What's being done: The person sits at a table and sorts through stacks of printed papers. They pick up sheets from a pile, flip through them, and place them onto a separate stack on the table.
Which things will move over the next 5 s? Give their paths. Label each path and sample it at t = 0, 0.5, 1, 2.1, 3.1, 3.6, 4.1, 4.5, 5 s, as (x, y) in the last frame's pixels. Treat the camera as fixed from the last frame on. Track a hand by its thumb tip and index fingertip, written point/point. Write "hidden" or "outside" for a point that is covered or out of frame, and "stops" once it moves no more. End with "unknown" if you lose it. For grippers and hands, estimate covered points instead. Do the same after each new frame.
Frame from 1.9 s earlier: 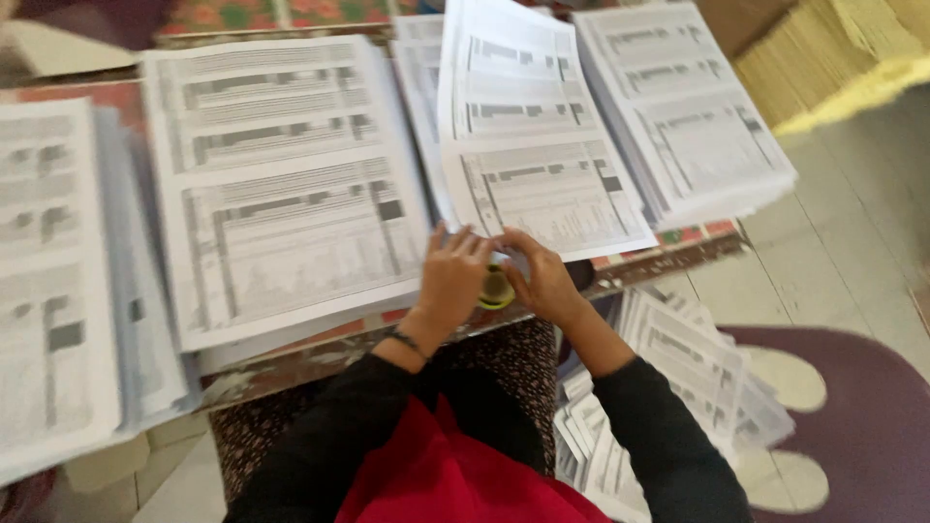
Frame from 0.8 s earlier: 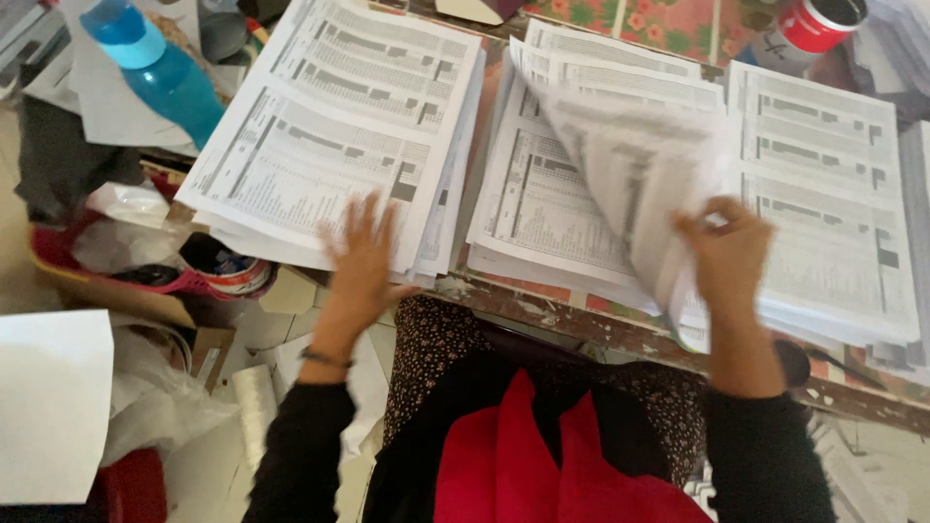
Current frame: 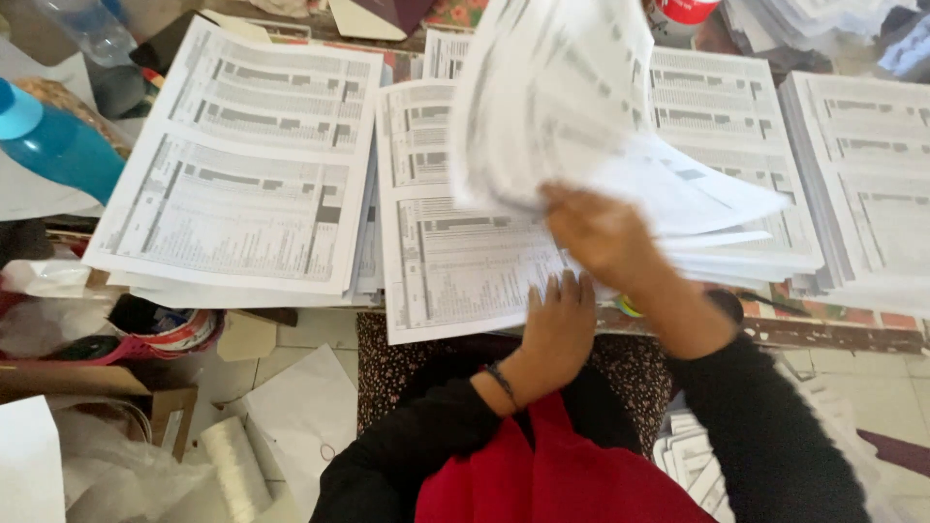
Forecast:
set of printed sheets: (589, 123) (603, 179) (636, 208) (710, 94) (819, 59) (811, 91) outside outside (807, 499)
single printed sheet: (458, 240) (415, 235) hidden hidden hidden hidden hidden hidden hidden
left hand: (583, 301)/(585, 274) (387, 268)/(387, 281) (454, 324)/(430, 309) (504, 61)/(491, 30) (508, 123)/(487, 84) (467, 177)/(453, 165) (573, 256)/(583, 234) (770, 395)/(796, 379) (576, 284)/(588, 284)
right hand: (551, 218)/(549, 214) (484, 307)/(487, 306) (614, 279)/(646, 272) (729, 142)/(745, 129) (651, 160)/(655, 164) (619, 219)/(617, 233) (707, 386)/(690, 364) outside outside

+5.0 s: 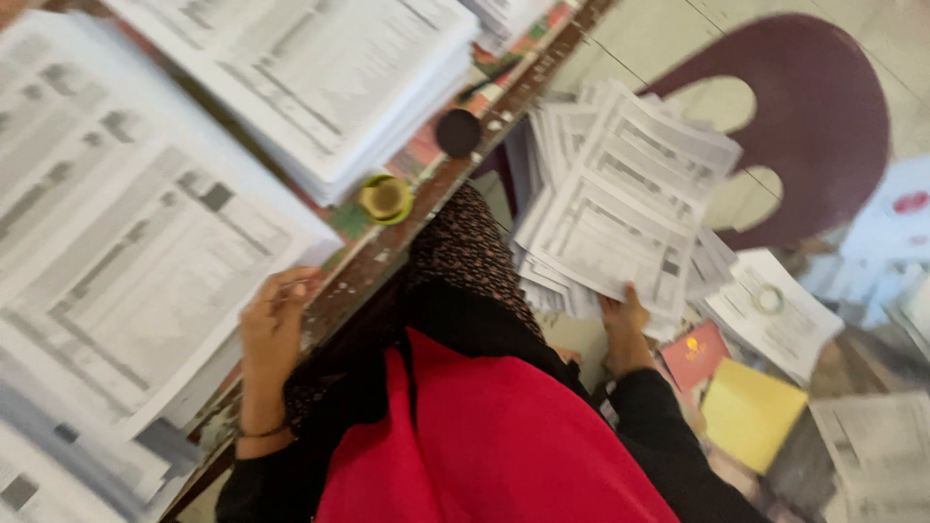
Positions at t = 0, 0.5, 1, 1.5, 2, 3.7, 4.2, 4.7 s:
set of printed sheets: (636, 203) (575, 198) (575, 198) (575, 198) (575, 198) hidden hidden hidden
set of printed sheets: hidden outside outside outside outside hidden hidden (30, 22)
single printed sheet: outside outside outside outside outside outside outside (137, 256)
left hand: (303, 286)/(314, 273) (407, 249)/(390, 213) (389, 251)/(388, 216) (416, 226)/(399, 183) (355, 177)/(349, 170) outside outside (323, 307)/(306, 273)
right hand: (629, 280)/(628, 287) (422, 231)/(397, 202) (415, 223)/(397, 208) (527, 19)/outside (402, 40)/(389, 37) unknown

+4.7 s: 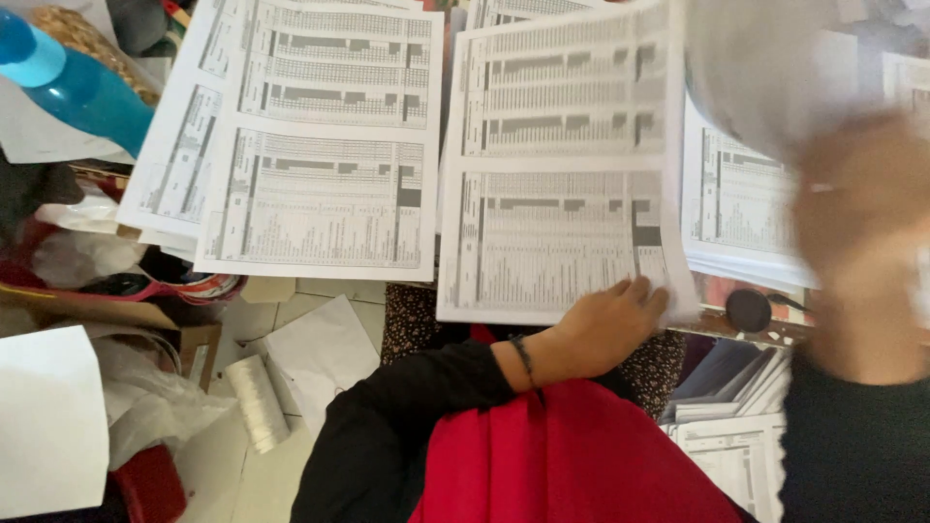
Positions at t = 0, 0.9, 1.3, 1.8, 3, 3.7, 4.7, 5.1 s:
set of printed sheets: (770, 73) (572, 196) (562, 213) (654, 102) (650, 172) outside (843, 465) (843, 465)
left hand: (630, 316)/(660, 294) (486, 276)/(473, 266) (472, 261)/(471, 267) (523, 168)/(492, 91) (563, 172)/(577, 138) (832, 436)/(871, 404) (629, 312)/(660, 291) (674, 317)/(698, 298)
right hand: (886, 130)/(907, 134) (518, 338)/(546, 325) (622, 281)/(625, 274) (719, 233)/(778, 184) (725, 296)/(722, 271) outside (657, 337)/(688, 306) (672, 292)/(682, 274)

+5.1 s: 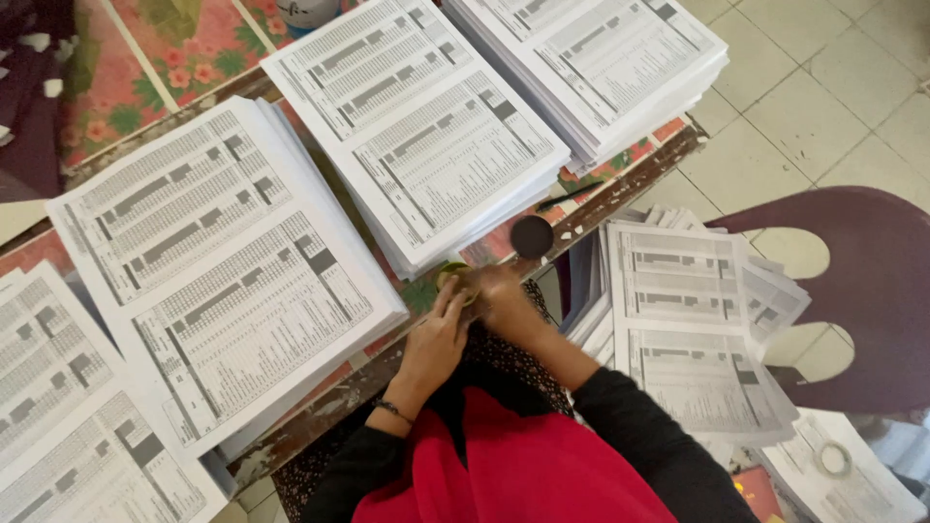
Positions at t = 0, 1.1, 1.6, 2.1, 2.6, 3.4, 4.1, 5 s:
set of printed sheets: (603, 36) (458, 113) (326, 132) (242, 287) (231, 293) (117, 168) (224, 323) (252, 377)
single printed sheet: (80, 421) (80, 421) (80, 421) (80, 421) (90, 453) (261, 311) hidden hidden
left hand: (466, 324)/(469, 292) (428, 248)/(433, 238) (285, 413)/(274, 389) (236, 421)/(237, 420) outside (300, 404)/(300, 376) (180, 511)/(217, 485) (204, 480)/(220, 454)
right hand: (457, 297)/(450, 277) (437, 252)/(430, 226) (394, 172)/(375, 177) (264, 405)/(269, 402) (259, 393)/(265, 390) (265, 217)/(282, 223) (302, 453)/(307, 448) (387, 350)/(379, 332)

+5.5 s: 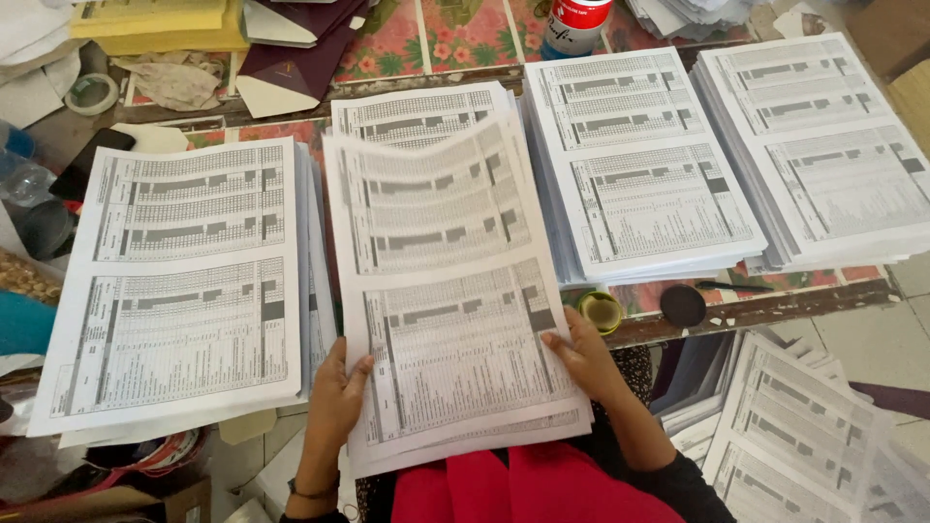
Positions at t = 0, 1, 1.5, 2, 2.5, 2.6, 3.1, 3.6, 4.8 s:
set of printed sheets: (453, 291) (470, 157) (495, 164) (769, 269) (891, 483) (817, 481) (827, 463) stops
set of printed sheets: hidden hidden hidden hidden hidden hidden hidden (843, 194) (702, 185)
left hand: (371, 355)/(375, 346) (386, 208)/(367, 182) (375, 235)/(352, 221) (647, 288)/(635, 294) (735, 369)/(753, 367) (698, 345)/(712, 342) (598, 343)/(607, 326) (581, 343)/(601, 311) (614, 278)/(615, 275)
right hand: (542, 333)/(536, 319) (570, 209)/(559, 222) (592, 269)/(597, 280) (719, 392)/(737, 371) outside outside (656, 429)/(660, 426) (609, 327)/(609, 314) (607, 293)/(612, 268)

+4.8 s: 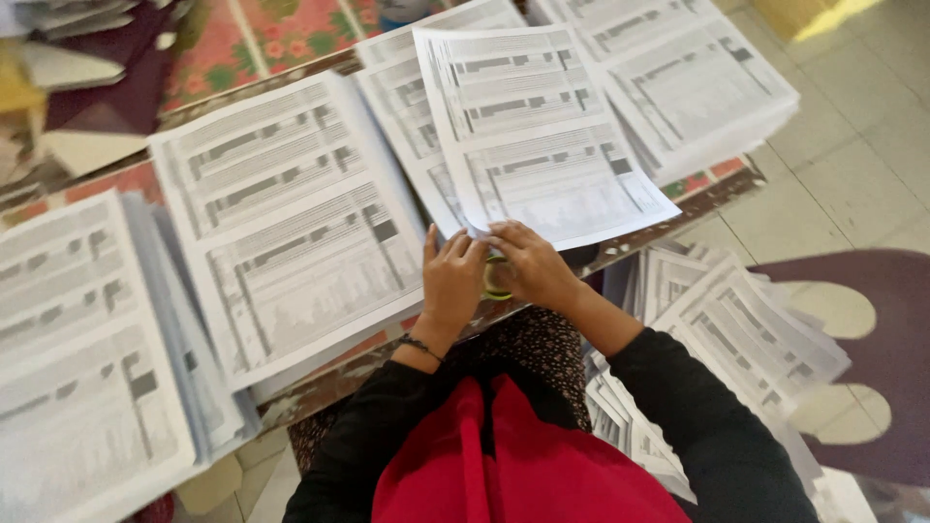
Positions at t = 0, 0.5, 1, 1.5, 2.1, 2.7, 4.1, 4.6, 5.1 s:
set of printed sheets: (538, 138) (417, 178) (331, 250) (349, 173) (287, 248) (318, 271) (322, 339) (257, 303) (105, 225)
single printed sheet: (73, 356) (73, 356) (73, 356) (46, 378) (362, 402) (389, 408) hidden hidden hidden
left hand: (487, 251)/(487, 247) (307, 380)/(310, 362) (223, 441)/(121, 404) (65, 494)/(62, 491) (453, 421)/(439, 375) (272, 443)/(273, 415) (248, 409)/(273, 394) (203, 422)/(198, 392) outside
right hand: (487, 266)/(483, 241) (400, 238)/(387, 240) (336, 309)/(360, 319) (426, 200)/(428, 181) (313, 351)/(300, 367) (339, 384)/(339, 385) (428, 348)/(424, 325) (413, 332)/(410, 315) (316, 244)/(310, 237)

